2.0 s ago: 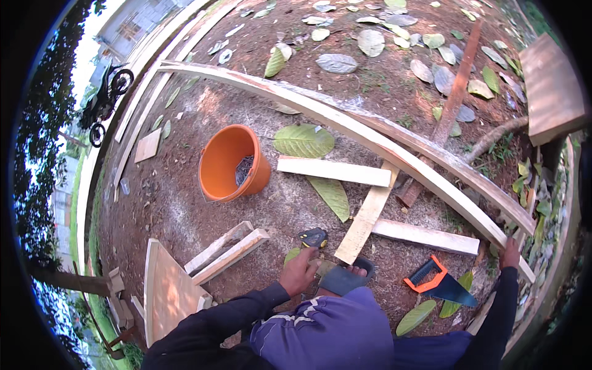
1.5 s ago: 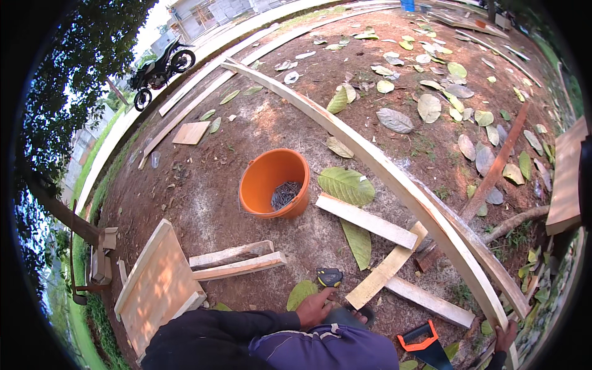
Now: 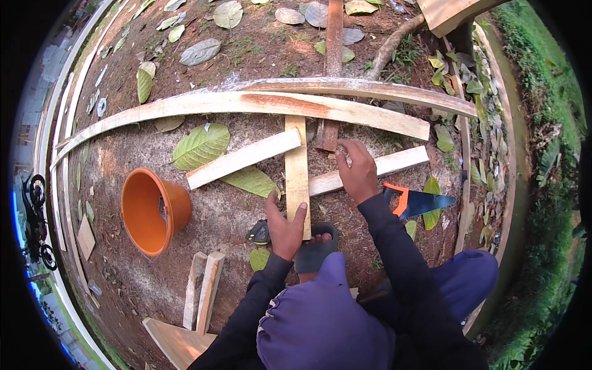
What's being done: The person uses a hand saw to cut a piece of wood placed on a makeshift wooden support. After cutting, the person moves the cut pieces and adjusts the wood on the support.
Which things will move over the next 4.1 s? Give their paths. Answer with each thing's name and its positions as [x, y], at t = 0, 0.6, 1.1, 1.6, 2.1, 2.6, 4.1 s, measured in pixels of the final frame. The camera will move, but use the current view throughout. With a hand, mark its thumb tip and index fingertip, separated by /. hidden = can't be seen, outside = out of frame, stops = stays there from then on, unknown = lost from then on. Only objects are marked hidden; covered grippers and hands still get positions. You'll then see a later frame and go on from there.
short whitish wood block: [244, 158] [244, 158] [244, 158] [241, 163] [277, 212] [216, 241] [168, 266]
short wood block with orange-stained side: [210, 291] [210, 291] [210, 291] [210, 291] [210, 291] [210, 291] [274, 196]
left hand: [302, 207]/[272, 193] [308, 207]/[281, 183] [262, 179]/[242, 163] [243, 173]/[233, 152] [283, 221]/[266, 196] [222, 254]/[204, 235] [255, 230]/[247, 201]
right hand: [334, 153]/[334, 146] [360, 160]/[367, 147] [346, 165]/[353, 151] [349, 163]/[354, 150] [354, 141]/[343, 139] [327, 160]/[323, 155] [314, 187]/[306, 161]

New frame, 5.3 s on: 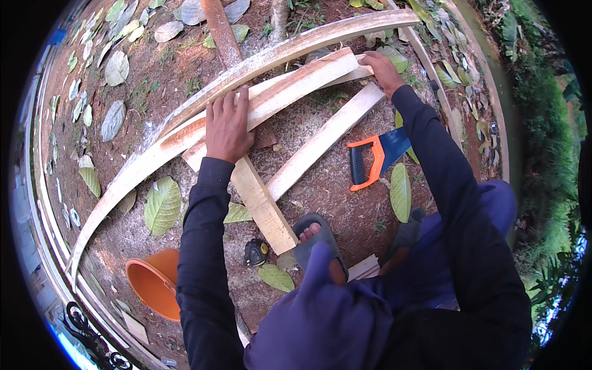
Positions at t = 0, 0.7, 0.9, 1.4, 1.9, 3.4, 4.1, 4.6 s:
long pale wooden beam: [143, 166] [157, 187] [152, 178] [139, 184] [142, 184] [136, 192] [154, 181] [147, 179]
short wood block with orange-stained side: [282, 92] [299, 133] [251, 159] [261, 145] [279, 151] [272, 157] [283, 153] [283, 147]
left hand: [242, 129]/[242, 86] [259, 146]/[255, 114] [261, 132]/[263, 109] [325, 226]/[301, 212] [329, 292]/[324, 291] [402, 345]/[351, 323] [390, 360]/[344, 325] [380, 354]/[341, 320]
right hand: [360, 58]/[359, 59] [382, 84]/[383, 79] [375, 95]/[371, 60] [371, 95]/[360, 71] [371, 100]/[366, 74] [357, 96]/[346, 72] [369, 100]/[356, 71] [375, 100]/[361, 72]

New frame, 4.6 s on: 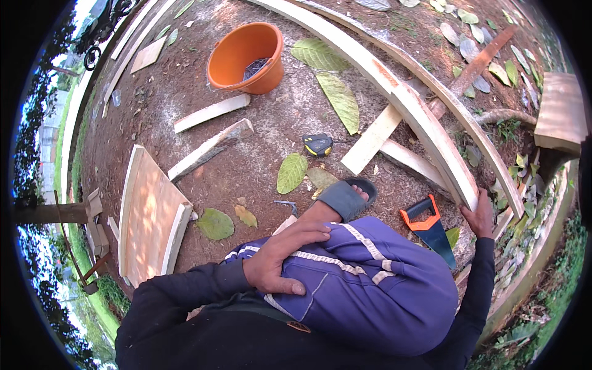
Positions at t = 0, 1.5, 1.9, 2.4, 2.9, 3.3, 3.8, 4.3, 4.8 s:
long pale wooden beam: [338, 39] [329, 48] [332, 42] [321, 31] [344, 29] [404, 50] [407, 71] [402, 60] [391, 42]
short whitish wood block: [212, 112] [213, 140] [210, 130] [213, 100] [226, 91] [227, 104] [188, 87] [319, 41] [378, 101]
left hand: [303, 298]/[326, 237] [214, 146]/[218, 134] [210, 141]/[213, 123] [203, 110]/[214, 95] [234, 109]/[219, 111] [230, 97]/[230, 101] [192, 86]/[197, 91] [232, 64]/[258, 69] [332, 124]/[345, 123]
right hand: [463, 207]/[477, 189] [468, 210]/[480, 195] [467, 212]/[482, 196] [467, 212]/[480, 195] [462, 216]/[477, 201] [454, 206]/[469, 195] [449, 201]/[465, 186] [452, 199]/[467, 187] [454, 208]/[470, 195]

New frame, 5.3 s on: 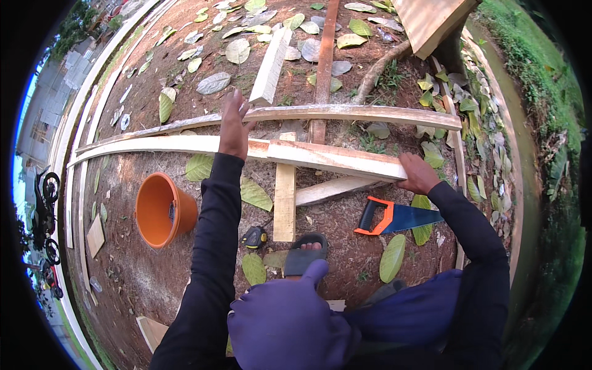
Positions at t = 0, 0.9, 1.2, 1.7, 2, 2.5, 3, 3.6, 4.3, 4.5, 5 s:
long pale wooden beam: [204, 144] [222, 147] [217, 147] [203, 147] stops
short whitish wood block: [271, 65] [297, 66] stops
short wood block with orange-stained side: [338, 158] [352, 160] [349, 159] [352, 153] [346, 158] [348, 150] [351, 151] [350, 161] [344, 159] stops
left hand: [242, 99]/[246, 97] [278, 163]/[281, 142] [276, 161]/[281, 140] [276, 153]/[284, 126] [267, 162]/[276, 139] [274, 151]/[278, 132] [281, 151]/[283, 124] [273, 163]/[278, 140] [267, 162]/[272, 138] stops
right hand: [399, 184]/[401, 161] [404, 189]/[406, 156] [402, 184]/[404, 158] [406, 182]/[405, 162] [403, 179]/[407, 158] [405, 178]/[407, 159] [400, 178]/[402, 151] [397, 185]/[402, 162] [399, 172]/[394, 161] stops

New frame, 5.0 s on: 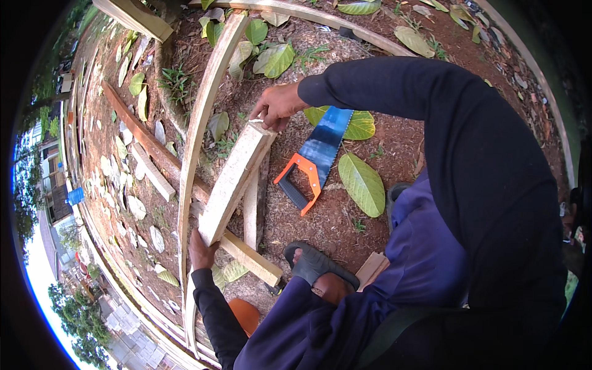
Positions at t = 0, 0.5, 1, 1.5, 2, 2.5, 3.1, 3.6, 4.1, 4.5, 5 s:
long pale wooden beam: [191, 291] [191, 291] [191, 291] [191, 291] [191, 291] [191, 291] [189, 288] [185, 292] [180, 300] [179, 301] [177, 279]
short yellowish flat plank: [239, 250] [239, 250] [239, 250] [239, 250] [239, 250] [239, 250] [239, 250] [241, 243] [221, 235] [217, 227] [216, 226]
short wood block with orange-stained side: [234, 179] [232, 179] [233, 180] [236, 179] [234, 186] [221, 205] [226, 200] [218, 206] [203, 215] [205, 211] [227, 133]
left hand: [218, 243]/[201, 231] [218, 242]/[202, 234] [218, 244]/[201, 231] [219, 241]/[201, 226] [222, 241]/[194, 220] [222, 238]/[194, 219] [238, 248]/[227, 251] [248, 242]/[257, 238] [226, 235]/[232, 225] [227, 234]/[225, 230] [213, 249]/[205, 249]
right hand: [265, 129]/[254, 122] [274, 144]/[254, 130] [273, 146]/[259, 133] [280, 136]/[260, 119] [292, 131]/[263, 105] [258, 184]/[213, 172] [248, 176]/[229, 169] [239, 181]/[222, 174] [225, 187]/[204, 178] [226, 183]/[204, 173] [257, 103]/[224, 94]

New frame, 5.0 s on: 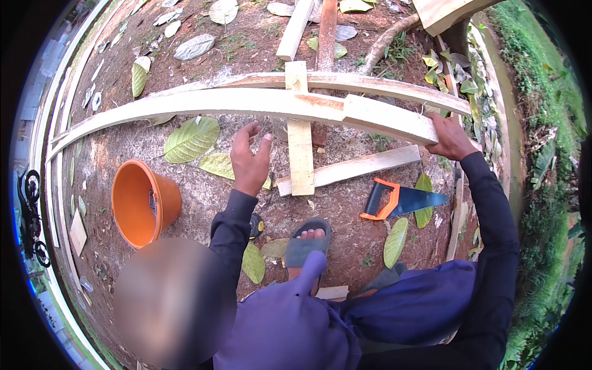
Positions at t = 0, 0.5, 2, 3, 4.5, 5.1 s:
long pale wooden beam: [222, 101] [188, 93] [211, 122] [269, 134] stops
short wood block with orange-stained side: [392, 118] [389, 114] [390, 107] [403, 117] [406, 109] [396, 107]
left hand: [268, 136]/[257, 123] [292, 113]/[270, 82] [295, 125]/[267, 108] [328, 111]/[321, 104] [304, 104]/[299, 95] [316, 110]/[312, 99]
right hand: [430, 145]/[431, 117] [428, 139]/[427, 114] [429, 122]/[429, 97] [480, 108]/[479, 103] [472, 117]/[462, 118] [451, 150]/[448, 152]

